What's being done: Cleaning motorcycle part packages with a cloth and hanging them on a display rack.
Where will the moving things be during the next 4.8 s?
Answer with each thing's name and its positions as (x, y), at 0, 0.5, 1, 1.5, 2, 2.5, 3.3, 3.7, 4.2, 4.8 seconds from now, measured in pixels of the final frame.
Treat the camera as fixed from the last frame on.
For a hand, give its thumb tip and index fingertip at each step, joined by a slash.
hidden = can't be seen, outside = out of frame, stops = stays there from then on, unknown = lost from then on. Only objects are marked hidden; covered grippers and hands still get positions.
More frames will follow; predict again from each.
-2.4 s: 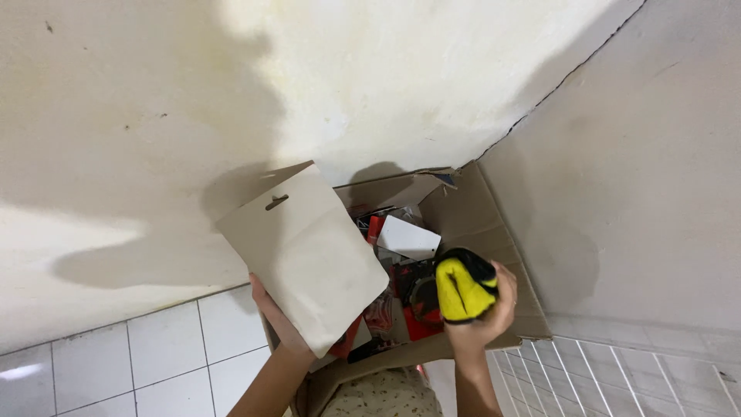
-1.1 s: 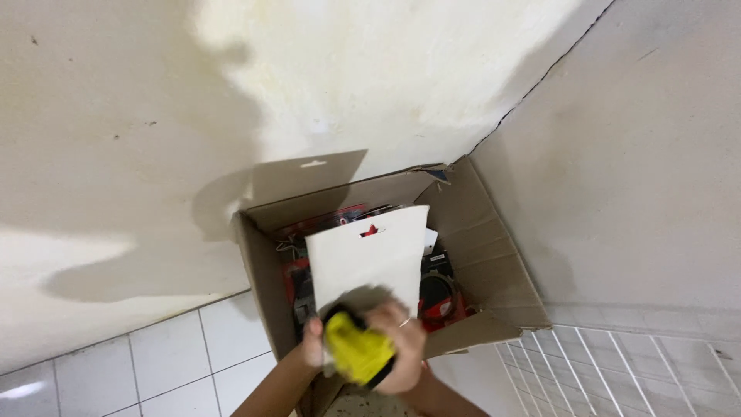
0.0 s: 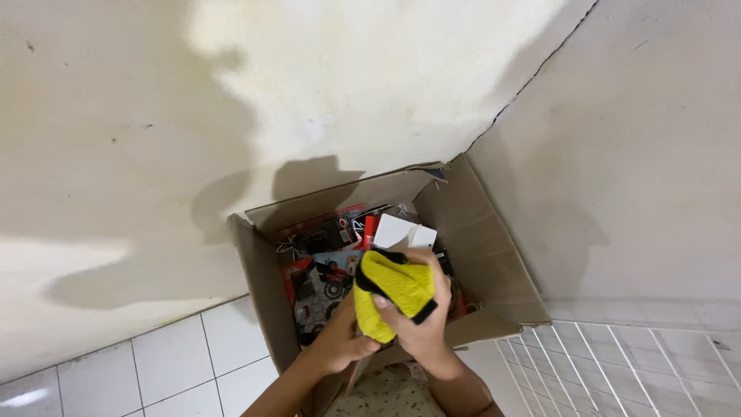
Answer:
red and grey brake pad package with a plain card back: (373, 330) (362, 308) (321, 302) (330, 300) (331, 297) (346, 299) (349, 303) (355, 324) (354, 309) (322, 279)
yellow cloth with black trim: (394, 292) (402, 254) (445, 256) (435, 266) (437, 271) (409, 250) (392, 304) (386, 288) (390, 268) (379, 247)
left hand: (369, 345)/(385, 286) (347, 341)/(356, 286) (313, 337)/(337, 309) (288, 332)/(318, 299) (282, 314)/(308, 284) (307, 325)/(335, 305) (321, 338)/(350, 294) (358, 338)/(364, 281) (340, 328)/(354, 294) (338, 330)/(344, 306)
right hand: (372, 298)/(394, 260) (382, 262)/(405, 235) (431, 247)/(445, 235) (425, 259)/(435, 242) (426, 264)/(436, 244) (390, 267)/(405, 249) (380, 304)/(392, 301) (373, 296)/(393, 283) (379, 278)/(387, 264) (370, 271)/(375, 238)

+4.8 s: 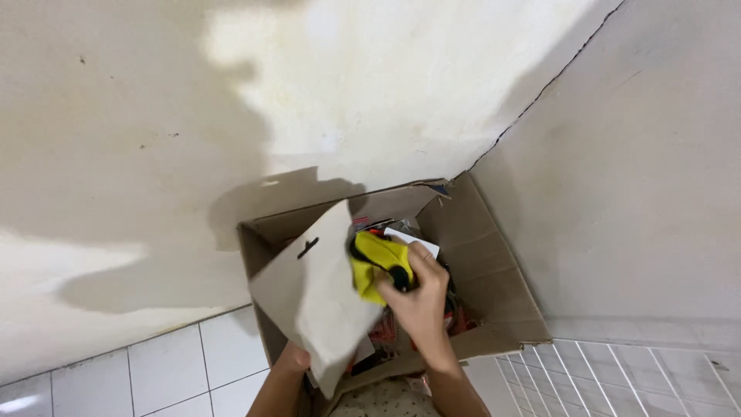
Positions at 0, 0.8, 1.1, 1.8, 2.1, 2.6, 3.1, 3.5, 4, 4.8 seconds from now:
red and grey brake pad package with a plain card back: (323, 297) (307, 279) (319, 286) (281, 287) (341, 314) (282, 293) (293, 300) (280, 304) (281, 297) (286, 287)
yellow cloth with black trim: (380, 265) (320, 358) (354, 306) (407, 320) (400, 313) (377, 347) (419, 332) (366, 369) (415, 330) (336, 387)
left hand: (339, 350)/(345, 325) (310, 378)/(331, 346) (312, 390)/(338, 357) (319, 346)/(361, 314) (294, 331)/(338, 310) (232, 330)/(262, 302) (244, 330)/(276, 308) (268, 338)/(271, 308) (239, 342)/(265, 309) (238, 325)/(278, 288)
right hand: (371, 290)/(376, 256) (323, 381)/(323, 324) (349, 324)/(360, 278) (402, 322)/(410, 286) (393, 320)/(399, 285) (379, 357)/(386, 317) (403, 341)/(432, 303) (377, 363)/(393, 340) (404, 338)/(440, 302) (365, 344)/(393, 323)

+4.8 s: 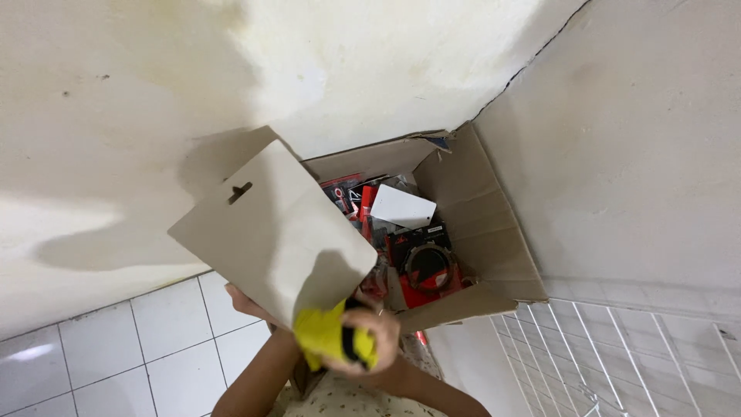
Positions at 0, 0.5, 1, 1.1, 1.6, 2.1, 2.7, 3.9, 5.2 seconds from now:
red and grey brake pad package with a plain card back: (278, 241) (300, 249) (303, 260) (296, 263) (333, 256) (336, 260) (361, 256) (350, 296) (360, 299)
yellow cloth with black trim: (336, 337) (338, 337) (356, 303) (381, 270) (355, 303) (342, 298) (375, 307) (403, 251) (417, 255)
left hand: (230, 282)/(269, 242) (254, 287)/(300, 259) (271, 322)/(299, 293) (274, 318)/(306, 287) (322, 319)/(341, 286) (319, 324)/(347, 276) (343, 339)/(366, 269) (312, 327)/(346, 274) (335, 294)/(365, 284)
right hand: (363, 294)/(391, 271) (336, 332)/(358, 305) (343, 309)/(373, 284) (358, 289)/(392, 260) (344, 307)/(380, 282) (330, 307)/(361, 279) (350, 304)/(401, 285) (396, 270)/(408, 242) (396, 265)/(421, 246)

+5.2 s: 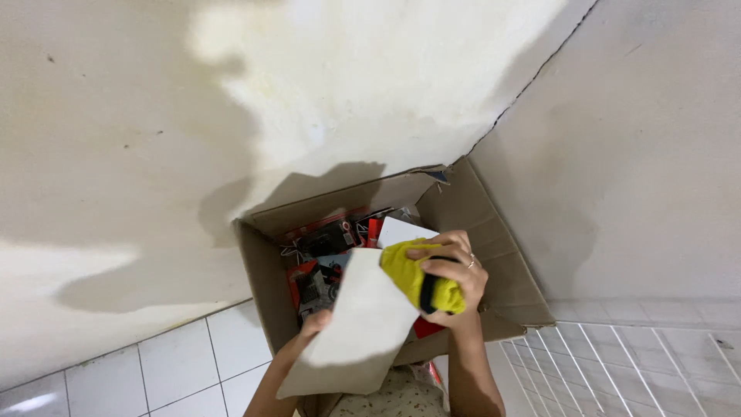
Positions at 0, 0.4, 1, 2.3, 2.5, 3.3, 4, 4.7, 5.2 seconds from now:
red and grey brake pad package with a plain card back: (355, 323) (349, 317) (327, 289) (291, 279) (301, 273) (349, 353) (288, 275) (275, 249) (307, 252)
yellow cloth with black trim: (421, 276) (394, 291) (381, 277) (363, 262) (322, 330) (341, 277) (402, 273) (362, 305) (381, 269)
left hand: (332, 317)/(360, 308) (326, 318)/(354, 309) (313, 316)/(349, 286) (263, 322)/(294, 287) (271, 319)/(300, 288) (361, 334)/(361, 300) (223, 296)/(266, 252) (216, 297)/(270, 241) (275, 294)/(318, 259)
right hand: (401, 284)/(426, 266) (379, 304)/(391, 286) (365, 295)/(390, 261) (341, 269)/(351, 249) (315, 316)/(316, 293) (339, 258)/(340, 238) (388, 272)/(398, 256) (345, 324)/(355, 305) (352, 290)/(362, 268)

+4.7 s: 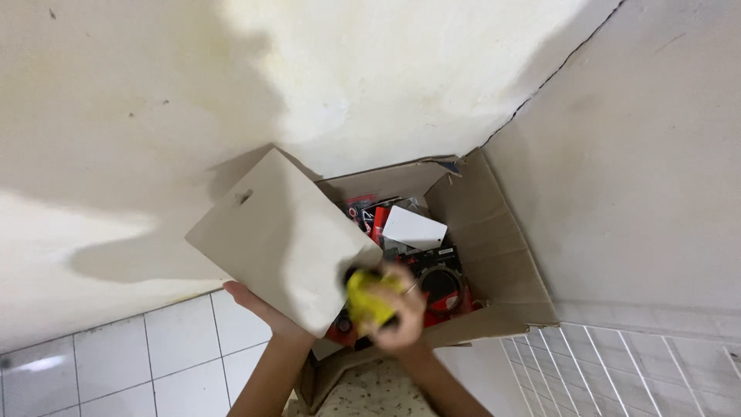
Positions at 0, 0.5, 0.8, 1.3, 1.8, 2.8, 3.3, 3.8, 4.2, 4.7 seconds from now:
red and grey brake pad package with a plain card back: (285, 241) (317, 244) (345, 252) (357, 289) (291, 253) (385, 270) (440, 291) outside hidden hidden
yellow cloth with black trim: (372, 299) (390, 263) (358, 262) (387, 239) (384, 277) (346, 252) stops
left hand: (227, 287)/(281, 233) (285, 286)/(328, 251) (331, 303)/(338, 264) (365, 320)/(345, 280) (298, 304)/(301, 272) (369, 278)/(367, 247) unknown
right hand: (355, 317)/(364, 298) (361, 284)/(371, 262) (342, 270)/(353, 252) (370, 252)/(375, 229) (377, 281)/(384, 261) (351, 344)/(377, 288) (444, 322)/(437, 323) outside unknown

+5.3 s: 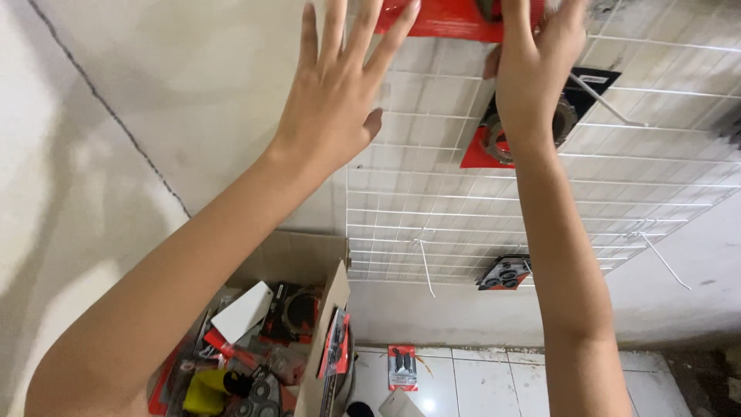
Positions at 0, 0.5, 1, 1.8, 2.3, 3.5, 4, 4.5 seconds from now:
yellow cloth with black trim: (214, 390) (214, 390) (214, 390) (222, 365) (206, 391) (202, 365) (190, 358) (209, 379)
left hand: (373, 103)/(408, 4) (237, 190)/(228, 163) (185, 376)/(184, 368) (224, 375)/(195, 371) (209, 407)/(193, 387) outside/(167, 383) (209, 374)/(144, 379) (228, 389)/(205, 380)
right hand: outside (372, 100)/(379, 79) (270, 327)/(274, 310) (205, 348)/(188, 351) (206, 376)/(181, 385) (219, 349)/(190, 325) (227, 344)/(187, 344) (216, 389)/(161, 338)

